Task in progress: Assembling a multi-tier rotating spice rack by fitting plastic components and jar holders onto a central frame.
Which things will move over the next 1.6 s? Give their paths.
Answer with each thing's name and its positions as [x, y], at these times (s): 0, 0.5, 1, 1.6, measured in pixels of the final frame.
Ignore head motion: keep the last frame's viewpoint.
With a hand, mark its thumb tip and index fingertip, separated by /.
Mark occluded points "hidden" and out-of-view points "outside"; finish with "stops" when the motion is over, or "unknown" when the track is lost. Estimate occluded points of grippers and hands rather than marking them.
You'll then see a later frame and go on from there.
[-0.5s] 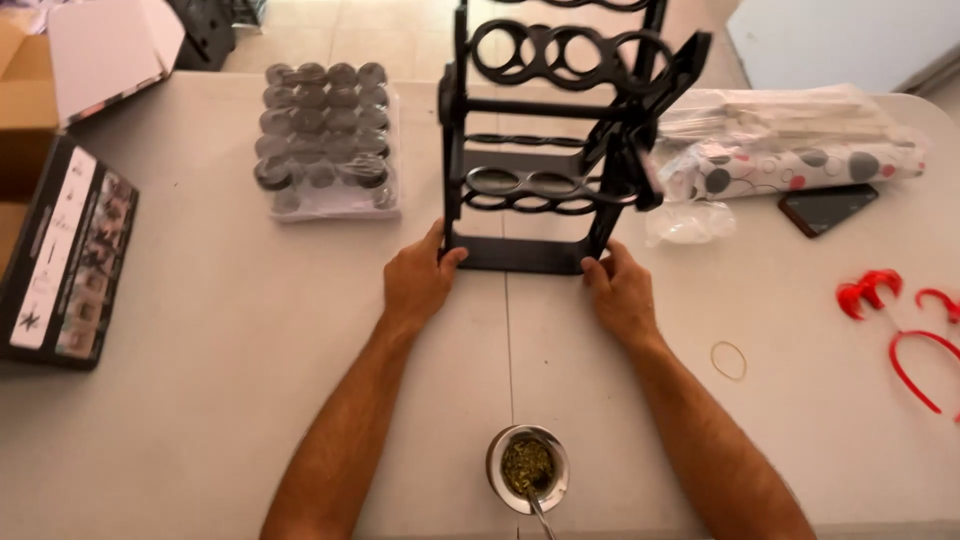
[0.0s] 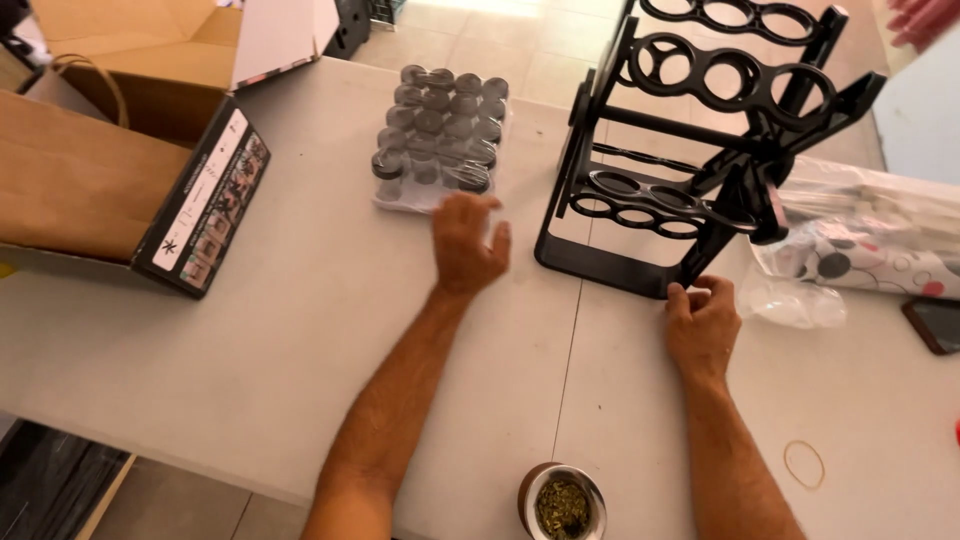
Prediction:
plastic-wrapped pack of spice jars: [441, 138] [450, 151] [450, 177] [452, 275]
left hand: [505, 224]/[501, 208] [458, 133]/[424, 103] [447, 208]/[412, 154] [450, 317]/[412, 260]
right hand: [677, 287]/[695, 280] [666, 292]/[686, 286] [687, 291]/[698, 282] [664, 322]/[688, 325]

